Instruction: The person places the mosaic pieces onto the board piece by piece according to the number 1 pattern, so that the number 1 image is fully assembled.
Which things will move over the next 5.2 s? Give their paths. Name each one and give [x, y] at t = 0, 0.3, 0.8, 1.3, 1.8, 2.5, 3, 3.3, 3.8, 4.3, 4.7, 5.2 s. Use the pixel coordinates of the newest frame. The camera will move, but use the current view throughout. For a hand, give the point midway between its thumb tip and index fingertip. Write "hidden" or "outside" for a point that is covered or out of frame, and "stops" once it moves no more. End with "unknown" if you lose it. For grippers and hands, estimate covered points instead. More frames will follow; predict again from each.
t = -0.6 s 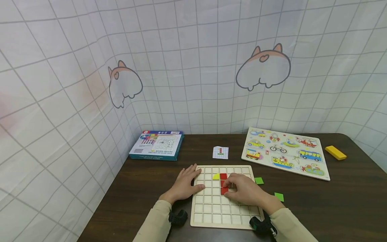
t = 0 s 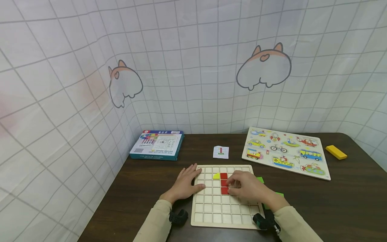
green square mosaic tile: [261, 179] [261, 179] [261, 179] [261, 179] [259, 179] [259, 179] [258, 175] [251, 176] [241, 178] [232, 184] [228, 186] [224, 189]
right hand: [225, 185] [236, 175] [250, 171] [254, 175] [253, 177] [254, 178] [253, 175] [247, 175] [238, 177] [229, 183] [226, 185] [223, 187]

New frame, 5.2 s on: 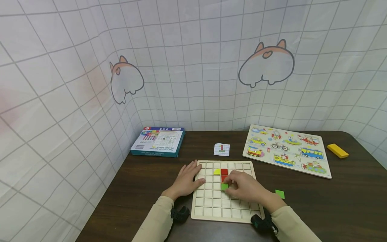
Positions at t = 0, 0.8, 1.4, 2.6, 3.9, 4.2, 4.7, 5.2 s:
green square mosaic tile: [224, 186] [218, 193] stops
right hand: [223, 185] [217, 191] [216, 192] [229, 180] [265, 181] [274, 182] [276, 190] [271, 188]

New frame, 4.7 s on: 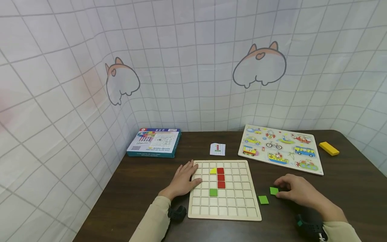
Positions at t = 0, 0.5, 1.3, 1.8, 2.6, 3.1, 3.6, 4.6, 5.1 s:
green square mosaic tile: [274, 191] [269, 188] [260, 177] [249, 179] [230, 185] [225, 189] [224, 191] stops
right hand: [271, 188] [266, 186] [258, 177] [246, 179] [227, 184] [223, 187] [222, 189] [221, 189] [232, 184]

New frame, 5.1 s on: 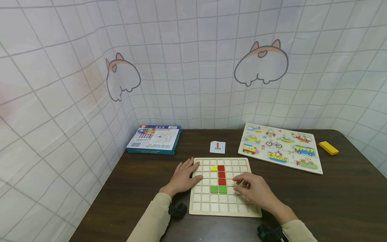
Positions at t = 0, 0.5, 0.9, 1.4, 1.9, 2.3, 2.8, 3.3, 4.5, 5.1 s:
green square mosaic tile: [263, 198] [263, 198] [263, 198] [262, 198] [261, 196] [260, 194] [261, 189] [257, 183] [242, 185] [236, 187]
right hand: [231, 182] [246, 181] [255, 185] [259, 192] [258, 193] [257, 191] [256, 187] [253, 180] [238, 183] [232, 184]

